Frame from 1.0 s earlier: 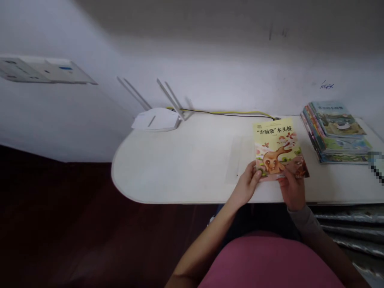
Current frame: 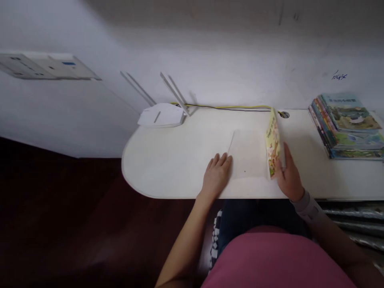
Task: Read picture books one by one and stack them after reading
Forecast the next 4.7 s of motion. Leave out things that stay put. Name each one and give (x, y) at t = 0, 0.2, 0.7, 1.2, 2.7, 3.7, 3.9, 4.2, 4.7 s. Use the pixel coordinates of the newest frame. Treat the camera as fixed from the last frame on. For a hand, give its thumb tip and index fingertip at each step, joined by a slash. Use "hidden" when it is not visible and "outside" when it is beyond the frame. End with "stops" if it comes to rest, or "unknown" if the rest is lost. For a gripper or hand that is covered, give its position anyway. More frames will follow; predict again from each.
yellow picture book: (273, 146) (252, 150) (249, 154) (246, 154) (257, 157) (259, 160) (259, 161) (262, 159) (264, 158)
clear plastic book cover: (253, 154) (235, 154) hidden hidden (291, 152) (291, 155) (291, 155) (292, 155) (295, 154)
left hand: (223, 167)/(230, 157) (224, 168)/(230, 158) (222, 170)/(228, 159) (222, 170)/(228, 159) (290, 180)/(287, 162) (291, 187)/(288, 168) (291, 188)/(288, 168) (292, 188)/(290, 167) (255, 165)/(248, 148)
right hand: (278, 164)/(284, 143) (249, 169)/(241, 152) (238, 180)/(235, 166) (236, 176)/(236, 172) (293, 182)/(293, 163) (292, 158)/(293, 145) (292, 158)/(292, 145) unknown

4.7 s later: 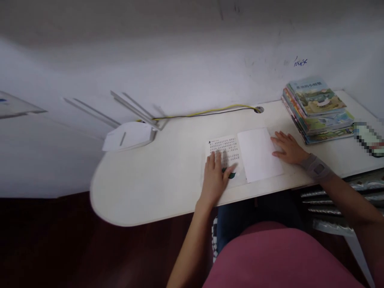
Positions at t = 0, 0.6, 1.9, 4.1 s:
yellow picture book: (242, 158) (238, 157) (246, 153) (271, 149)
clear plastic book cover: (273, 148) (272, 154) (209, 152) (239, 152)
left hand: (233, 168)/(223, 152) (220, 175)/(209, 158) (224, 175)/(213, 161) (245, 167)/(238, 152)
right hand: (272, 153)/(269, 140) (227, 191)/(224, 165) (236, 185)/(234, 160) (284, 153)/(274, 139)

